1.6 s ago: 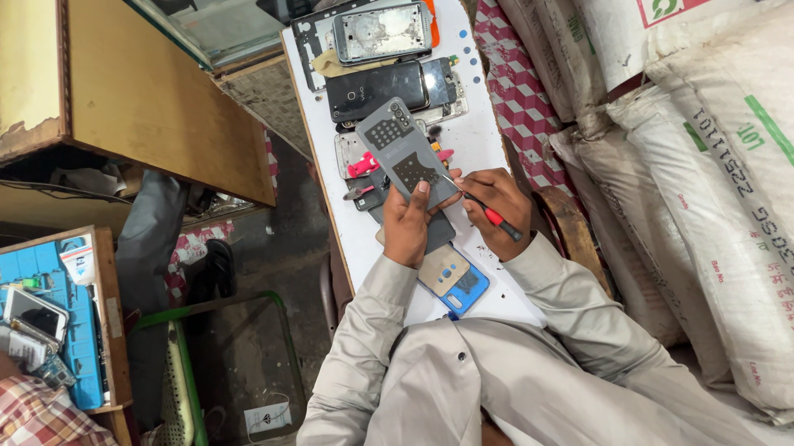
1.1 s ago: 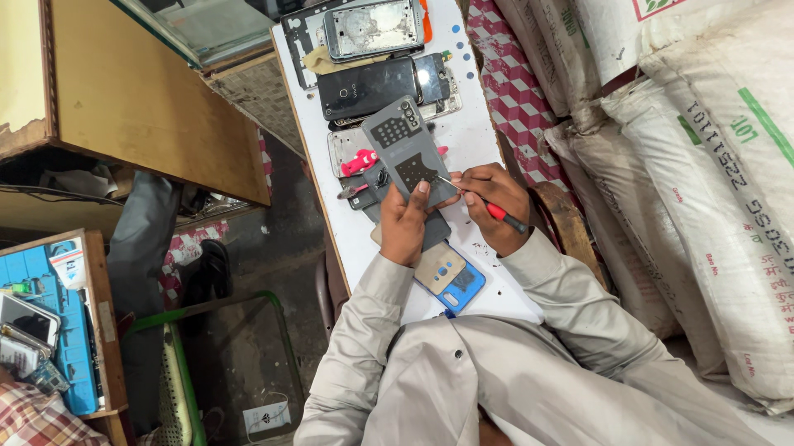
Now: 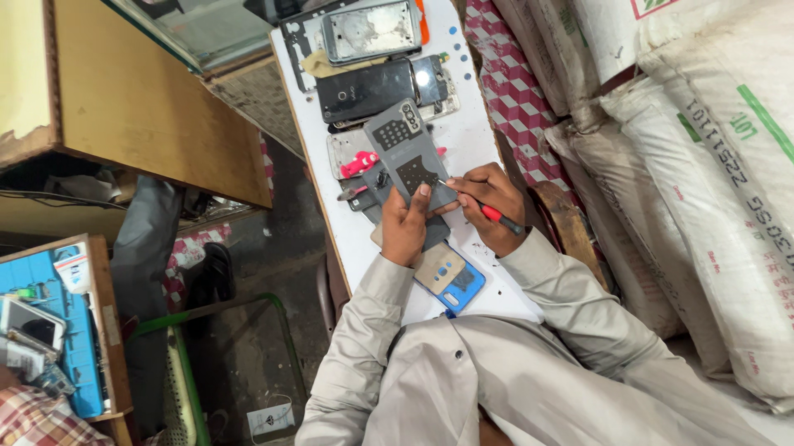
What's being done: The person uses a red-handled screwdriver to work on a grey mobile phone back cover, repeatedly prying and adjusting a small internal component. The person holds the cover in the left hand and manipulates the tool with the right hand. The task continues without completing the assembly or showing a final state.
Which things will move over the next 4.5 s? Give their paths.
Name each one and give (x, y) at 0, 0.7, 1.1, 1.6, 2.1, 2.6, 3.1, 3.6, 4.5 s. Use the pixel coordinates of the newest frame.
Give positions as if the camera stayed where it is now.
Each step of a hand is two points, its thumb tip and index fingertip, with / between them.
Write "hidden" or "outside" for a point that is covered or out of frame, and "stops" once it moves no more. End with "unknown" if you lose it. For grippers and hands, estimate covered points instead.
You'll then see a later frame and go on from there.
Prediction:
red-handled screwdriver: (486, 211) (490, 220) (499, 227) (493, 209) (495, 210) (489, 210) (496, 213) (496, 211) (487, 218)
left hand: (424, 190)/(427, 176) (451, 195)/(438, 180) (445, 194)/(435, 175) (446, 190)/(434, 180) (429, 187)/(431, 182) stops
right hand: (464, 195)/(454, 182) (467, 205)/(458, 187) (475, 213)/(468, 195) (475, 196)/(465, 187) (476, 194)/(465, 187) (468, 193)/(458, 189) (479, 191)/(467, 190) (476, 190)/(463, 190) (464, 196)/(455, 189)

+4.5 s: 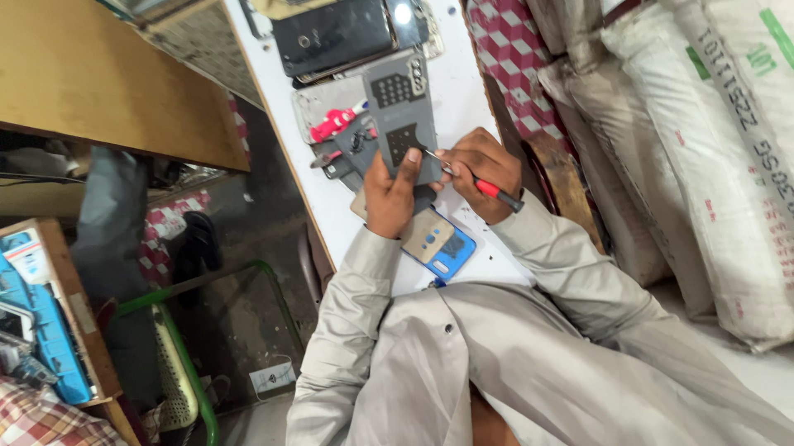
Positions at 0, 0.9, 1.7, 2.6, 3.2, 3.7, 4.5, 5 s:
right hand: (453, 158)/(442, 150) (456, 162)/(443, 150) (457, 156)/(441, 148) (451, 164)/(441, 154) (447, 179)/(440, 162) (458, 168)/(445, 160) (456, 160)/(441, 156) (462, 171)/(450, 162)

